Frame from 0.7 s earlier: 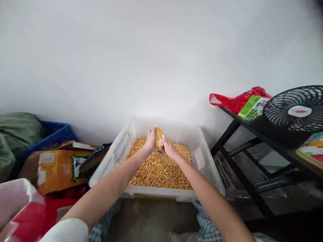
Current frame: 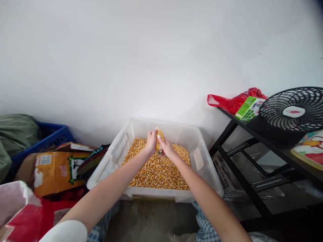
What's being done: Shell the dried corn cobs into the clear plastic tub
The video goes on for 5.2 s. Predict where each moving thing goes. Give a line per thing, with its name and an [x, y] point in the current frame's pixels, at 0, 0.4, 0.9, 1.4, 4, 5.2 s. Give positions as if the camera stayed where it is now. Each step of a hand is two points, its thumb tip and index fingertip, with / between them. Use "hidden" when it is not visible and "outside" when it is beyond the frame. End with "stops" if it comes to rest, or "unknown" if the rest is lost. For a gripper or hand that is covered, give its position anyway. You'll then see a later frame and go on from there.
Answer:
right hand: [159, 138]/[156, 137] [161, 137]/[156, 138] [164, 136]/[157, 139] [163, 136]/[159, 135] [165, 134]/[163, 137] [169, 134]/[164, 135]

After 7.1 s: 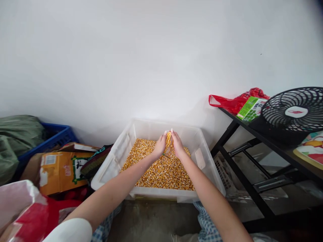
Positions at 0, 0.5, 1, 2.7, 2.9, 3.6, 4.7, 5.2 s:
right hand: [173, 132]/[168, 131] [172, 133]/[169, 132] [165, 136]/[168, 129] [166, 136]/[167, 130] [169, 134]/[167, 130] [169, 134]/[167, 133] [168, 136]/[168, 131] [166, 137]/[166, 133]

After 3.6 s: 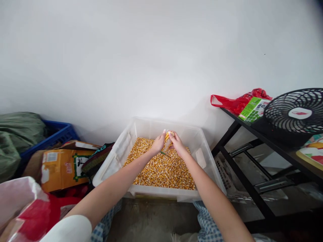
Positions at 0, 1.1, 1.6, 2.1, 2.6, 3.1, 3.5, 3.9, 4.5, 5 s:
dried yellow corn cob: [168, 141] [167, 140] [167, 141] [169, 141] [168, 141] [167, 142] [173, 141] [177, 144] [175, 143] [175, 141]
left hand: [166, 131]/[170, 137] [165, 130]/[173, 135] [165, 130]/[173, 137] [167, 132]/[170, 143] [167, 133]/[171, 137] [167, 132]/[174, 139] [175, 149]/[170, 142] [176, 151]/[173, 145] [179, 153]/[176, 147] [177, 151]/[174, 145]

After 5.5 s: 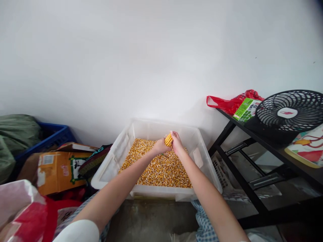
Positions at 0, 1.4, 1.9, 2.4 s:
dried yellow corn cob: [169, 141] [157, 144] stops
left hand: [170, 149]/[168, 143] [151, 131]/[155, 135] unknown
right hand: [172, 132]/[172, 133] [153, 153]/[155, 153] [153, 155]/[154, 154] [156, 152]/[156, 151]

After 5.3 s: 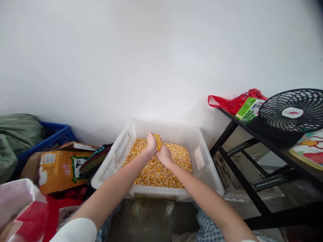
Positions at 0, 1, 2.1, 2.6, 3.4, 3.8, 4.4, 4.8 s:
right hand: [156, 149]/[158, 147] [157, 150]/[161, 146] [155, 151]/[159, 146] [156, 150]/[159, 145] [158, 148]/[163, 142] [157, 150]/[162, 141] [154, 149]/[160, 142] [156, 151]/[162, 145]

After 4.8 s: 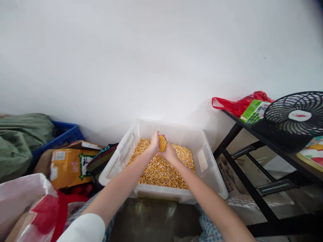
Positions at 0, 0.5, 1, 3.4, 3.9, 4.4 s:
left hand: [158, 131]/[163, 135] [155, 127]/[159, 134] [156, 130]/[161, 134] [149, 127]/[158, 133] [152, 130]/[160, 135] [151, 127]/[158, 133]
right hand: [159, 151]/[165, 145] [155, 152]/[158, 145] [159, 152]/[164, 141] [158, 147]/[164, 142] [155, 152]/[158, 146] [157, 146]/[160, 141]

